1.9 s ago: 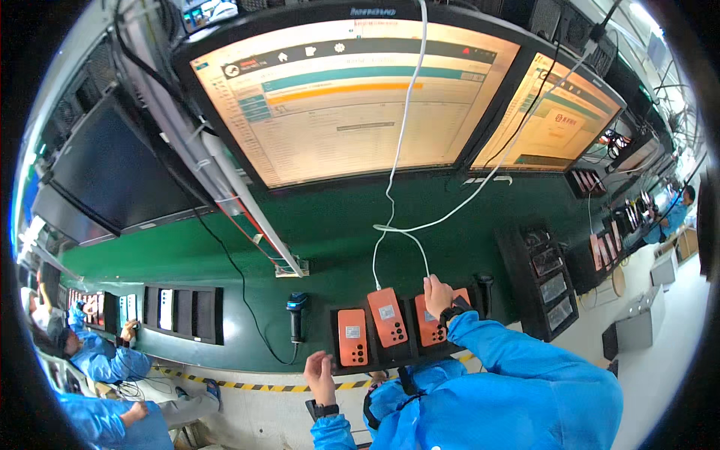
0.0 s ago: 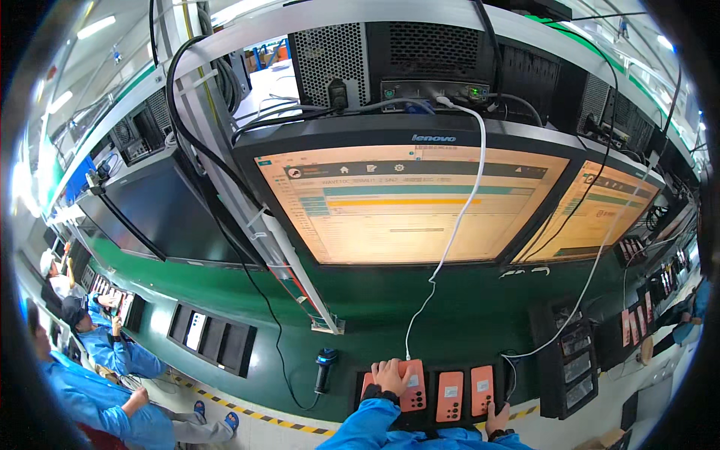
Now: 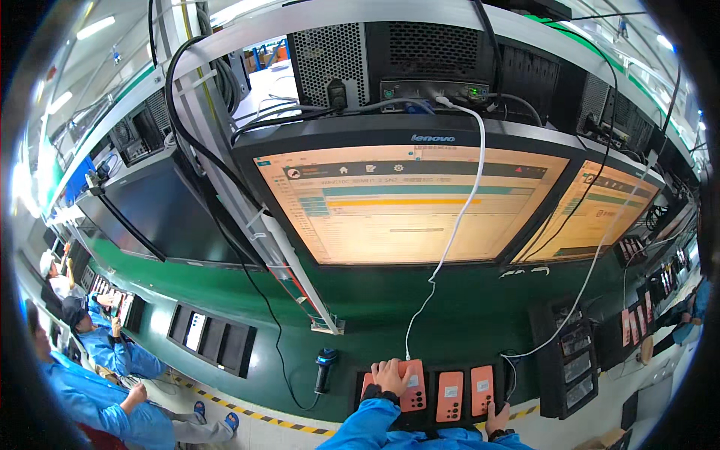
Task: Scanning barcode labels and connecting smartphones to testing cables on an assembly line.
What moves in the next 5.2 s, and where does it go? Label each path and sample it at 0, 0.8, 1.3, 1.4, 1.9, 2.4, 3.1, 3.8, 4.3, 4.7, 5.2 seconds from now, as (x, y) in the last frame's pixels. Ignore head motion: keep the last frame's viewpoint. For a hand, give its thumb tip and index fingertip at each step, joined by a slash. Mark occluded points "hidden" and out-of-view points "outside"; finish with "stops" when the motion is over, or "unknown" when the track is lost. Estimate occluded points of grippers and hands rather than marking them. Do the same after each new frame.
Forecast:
black foam tray of orange phones: (432, 400) (432, 400) (432, 400) (432, 400) (432, 400) (429, 397) (416, 316) (424, 278) stops
orange smartphone: (412, 386) (412, 386) (411, 386) (411, 386) (410, 387) (409, 400) (397, 313) (410, 278) stops
white USB cable: (436, 270) (436, 270) (436, 270) (436, 270) (432, 265) (452, 273) (355, 264) (386, 242) (414, 292) (428, 291) (414, 291)
black barcode scanner: (509, 366) (509, 366) (509, 366) (509, 366) (509, 366) (509, 366) (509, 366) (509, 368) (513, 392) (497, 402) (504, 399)
left hand: (410, 369)/(397, 364) (410, 369)/(398, 364) (410, 369)/(398, 365) (410, 369)/(398, 365) (410, 356)/(404, 359) (407, 367)/(406, 368) (308, 416)/(319, 420) (356, 414)/(363, 422) (373, 409)/(380, 416) (426, 406)/(428, 411) (458, 398)/(451, 391)
right hand: (493, 405)/(501, 403) (492, 405)/(501, 404) (492, 405)/(502, 404) (491, 405)/(502, 404) (489, 404)/(501, 403) (492, 403)/(497, 404) (479, 330)/(478, 334) (503, 383)/(513, 378) (509, 404)/(509, 398) (492, 416)/(493, 412) (501, 415)/(498, 411)

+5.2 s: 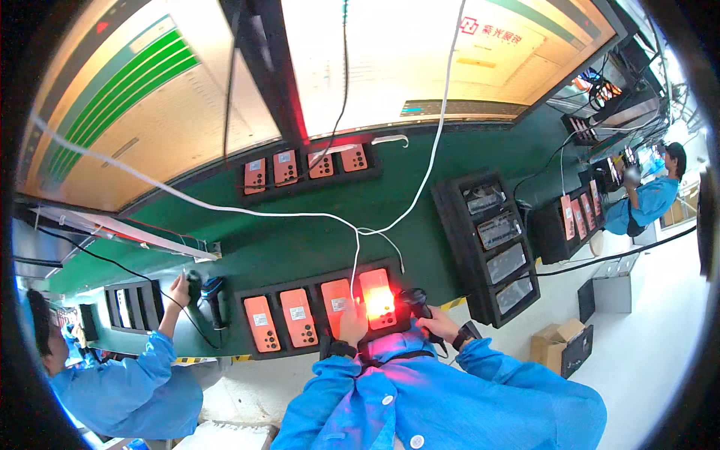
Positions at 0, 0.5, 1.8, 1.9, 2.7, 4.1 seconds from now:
white USB cable: (214, 207) (200, 226) (185, 216) (182, 216) (197, 233) (297, 150)
white USB cable: (432, 157) (432, 157) (397, 146) (396, 143) (377, 182) (349, 205)
black barcode scanner: (417, 304) (418, 299) (433, 250) stops
blue and black barcode scanner: (213, 297) (213, 297) (213, 297) (213, 297) (213, 297) (227, 298)
left hand: (362, 305)/(355, 297) (359, 307)/(350, 297) (368, 297)/(354, 288) (368, 297)/(353, 288) (384, 308)/(368, 307) (239, 306)/(235, 307)
right hand: (418, 322)/(415, 317) (418, 319)/(415, 314) (395, 264)/(400, 260) (394, 262)/(399, 260) (386, 297)/(388, 289) (318, 303)/(310, 312)

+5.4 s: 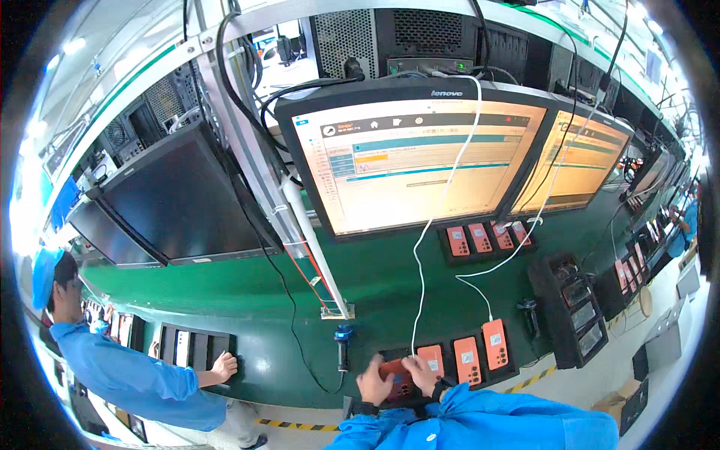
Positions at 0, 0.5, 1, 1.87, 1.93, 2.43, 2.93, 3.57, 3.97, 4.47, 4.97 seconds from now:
orange smartphone: (395, 377) (403, 378) (410, 382) (405, 359) stops
white USB cable: (433, 216) (456, 244) (460, 216) (434, 213) (434, 213) (434, 213) hidden hidden hidden hidden hidden
orange smartphone: (623, 279) (623, 279) (623, 279) (623, 279) (623, 279) (623, 279) (623, 279) (623, 279) (609, 279) (615, 280) (621, 281)
white USB cable: (616, 220) (616, 220) (616, 220) (616, 220) (616, 220) (616, 220) (616, 220) (616, 220) (616, 220) (615, 203) (629, 205)
left hand: (389, 371)/(377, 357) (401, 378)/(394, 371) (407, 380)/(400, 373) (442, 369)/(439, 362) (453, 377)/(453, 371) (533, 407)/(531, 403) (598, 389)/(597, 387) (620, 307)/(619, 304) (602, 277)/(594, 277) (625, 277)/(620, 270) (615, 293)/(611, 288)
right hand: (405, 361)/(407, 366) (404, 361)/(400, 360) (414, 369)/(412, 369) (509, 396)/(507, 398) (512, 399)/(510, 402) (547, 403)/(542, 406) (559, 448)/(554, 449) (627, 346)/(624, 348) (638, 271)/(636, 270) (612, 264)/(605, 266) (620, 253)/(619, 260)

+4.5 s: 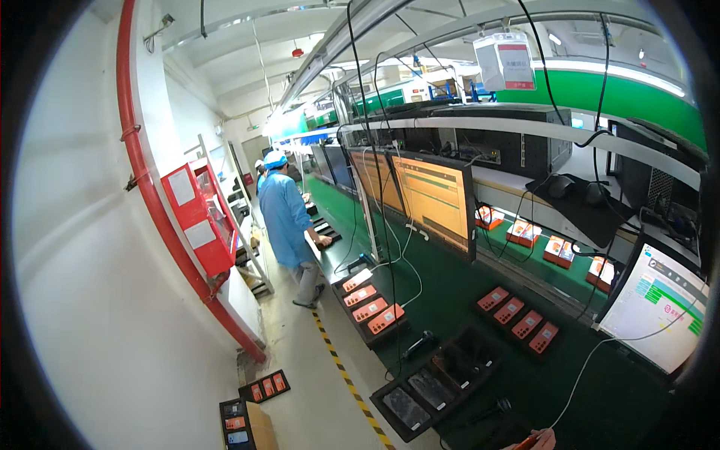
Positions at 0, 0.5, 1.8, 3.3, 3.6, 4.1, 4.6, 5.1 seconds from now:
orange smartphone: outside outside outside outside outside outside (541, 449) (542, 446)
white USB cable: (596, 346) (623, 367) (630, 380) (638, 349) (640, 352) (617, 333) (632, 345) (632, 345)
black barcode scanner: (495, 409) (495, 409) outside (502, 407) stops
left hand: outside/(531, 442) outside outside outside outside outside outside outside
right hand: (542, 436)/(540, 435) (566, 439)/(555, 445) outside outside outside outside (591, 449)/outside unknown

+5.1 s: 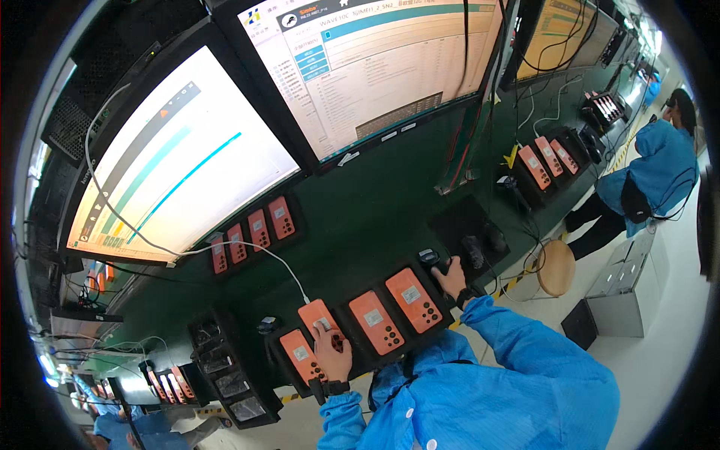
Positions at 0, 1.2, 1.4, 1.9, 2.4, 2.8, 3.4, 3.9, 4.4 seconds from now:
black barcode scanner: (433, 263) (405, 324) (409, 320) (404, 323) (446, 257) (445, 256) (431, 270) stops
thin black cable: hidden (403, 274) (403, 274) (403, 274) (396, 271) (391, 268) (381, 264) (373, 248) hidden
left hand: (344, 342)/(337, 334) (355, 340)/(349, 336) (358, 337)/(351, 333) (356, 341)/(349, 336) (387, 327)/(377, 315) (379, 313)/(366, 305) (377, 335)/(370, 323) (372, 327)/(366, 314) (373, 350)/(373, 338)
right hand: (434, 267)/(447, 260) (409, 337)/(413, 334) (410, 335)/(414, 333) (405, 337)/(409, 333) (459, 246)/(443, 269) (446, 252)/(446, 256) (376, 313)/(376, 309) (386, 319)/(387, 303) (450, 374)/(453, 375)

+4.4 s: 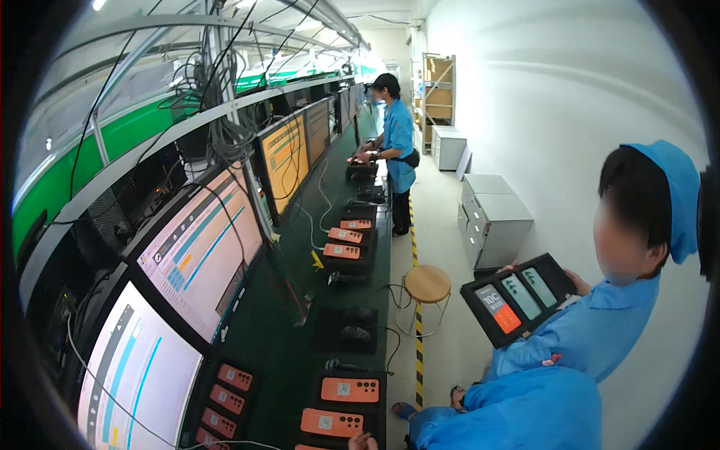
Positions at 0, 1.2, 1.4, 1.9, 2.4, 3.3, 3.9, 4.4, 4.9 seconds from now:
left hand: (368, 439)/(358, 434) outside outside unknown
right hand: (453, 405)/(457, 403) outside outside unknown

